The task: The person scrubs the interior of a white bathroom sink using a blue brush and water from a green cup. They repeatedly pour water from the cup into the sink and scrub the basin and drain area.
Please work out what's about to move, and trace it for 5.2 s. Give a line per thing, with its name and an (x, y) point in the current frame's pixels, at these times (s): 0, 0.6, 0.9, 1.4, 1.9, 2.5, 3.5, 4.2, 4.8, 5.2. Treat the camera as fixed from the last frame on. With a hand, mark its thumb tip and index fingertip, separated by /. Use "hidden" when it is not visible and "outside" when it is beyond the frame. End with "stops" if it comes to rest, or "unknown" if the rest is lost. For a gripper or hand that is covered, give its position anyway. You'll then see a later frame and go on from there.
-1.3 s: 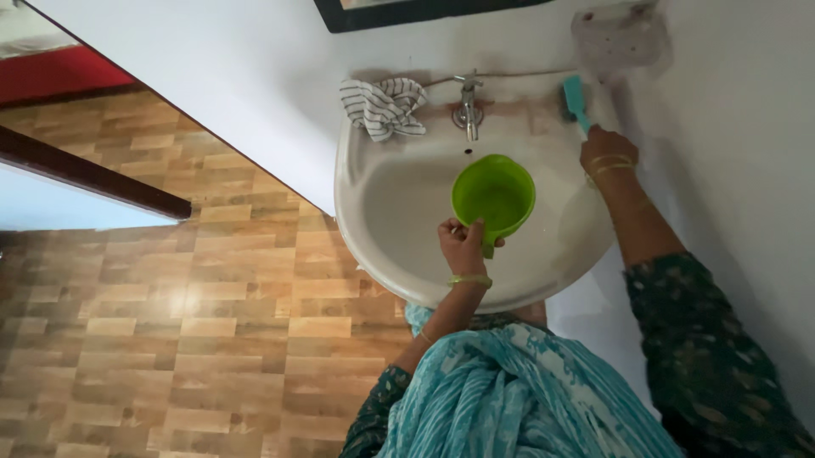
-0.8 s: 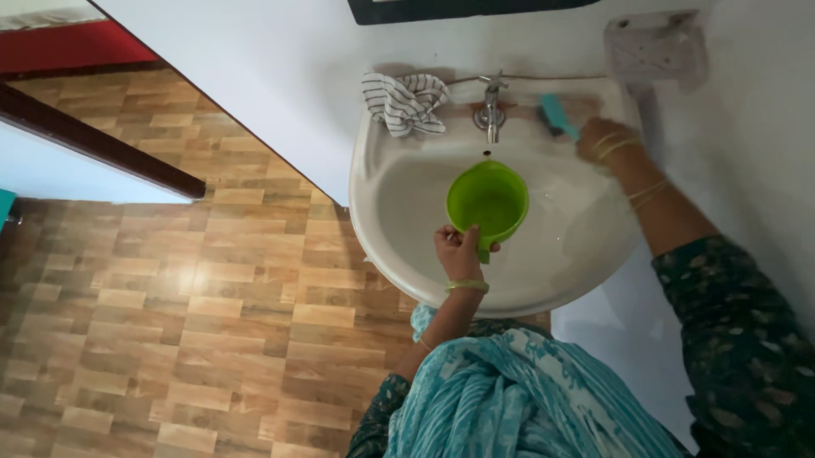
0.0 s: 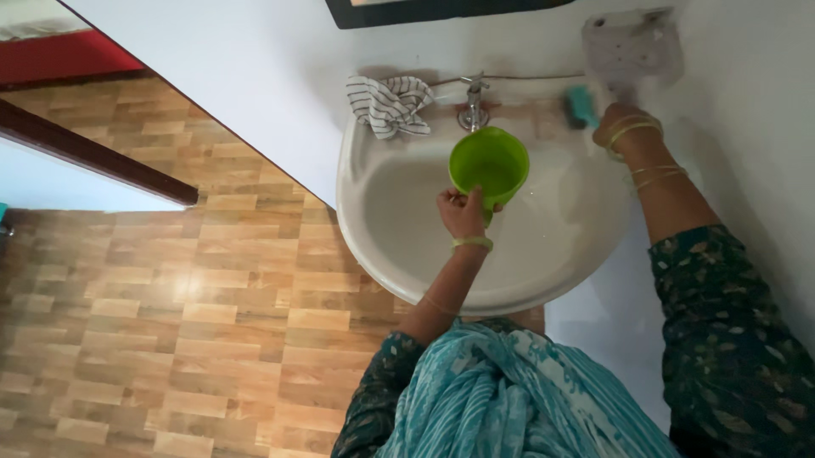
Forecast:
green plastic cup: (489, 165) (500, 149) (506, 134) (506, 127) (515, 136) (508, 145) (497, 161) (479, 174) (480, 181) (475, 186)
blue scrub brush: (582, 108) (529, 114) (548, 114) (553, 117) (565, 110) (579, 108) (556, 112) (547, 109) (525, 119) (500, 129)
left hand: (479, 186)/(462, 188) (490, 165)/(470, 168) (499, 150)/(480, 155) (506, 146)/(489, 153) (510, 152)/(492, 159) (505, 162)/(486, 168) (489, 178)/(475, 180) (471, 195)/(458, 198) (471, 199)/(458, 199) (466, 201)/(455, 202)
right hand: (593, 131)/(603, 133) (553, 151)/(562, 151) (560, 149)/(569, 150) (569, 151)/(576, 150) (572, 147)/(575, 148) (588, 142)/(593, 146) (574, 147)/(577, 145) (571, 148)/(574, 147) (546, 149)/(548, 147) (528, 160)/(533, 156)

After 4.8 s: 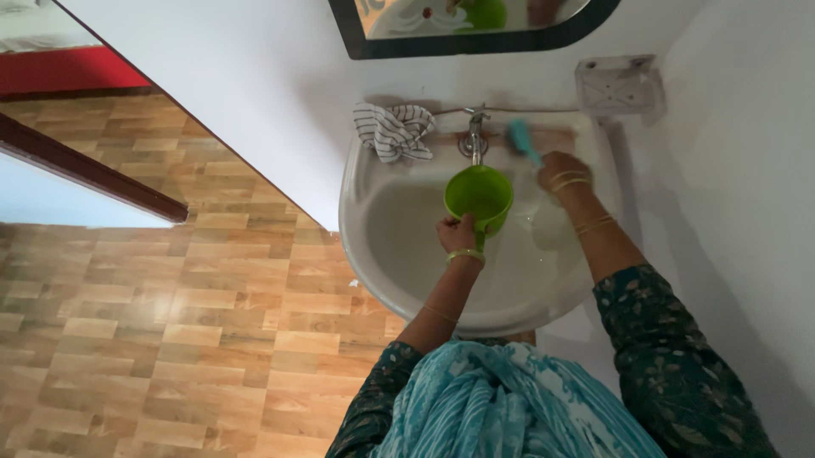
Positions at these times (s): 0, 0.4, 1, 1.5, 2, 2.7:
green plastic cup: (479, 198) (474, 203) (470, 204) (462, 207) (458, 208) (441, 213)
blue scrub brush: (523, 141) (501, 149) (495, 149) (536, 132) (520, 154) (504, 184)
left hand: (470, 215)/(457, 215) (465, 217)/(454, 218) (462, 219)/(448, 221) (455, 222)/(443, 223) (450, 221)/(439, 224) (435, 228)/(425, 232)
right hand: (544, 170)/(545, 169) (527, 180)/(531, 177) (520, 181)/(525, 181) (552, 167)/(554, 169) (548, 200)/(549, 179) (546, 217)/(537, 198)

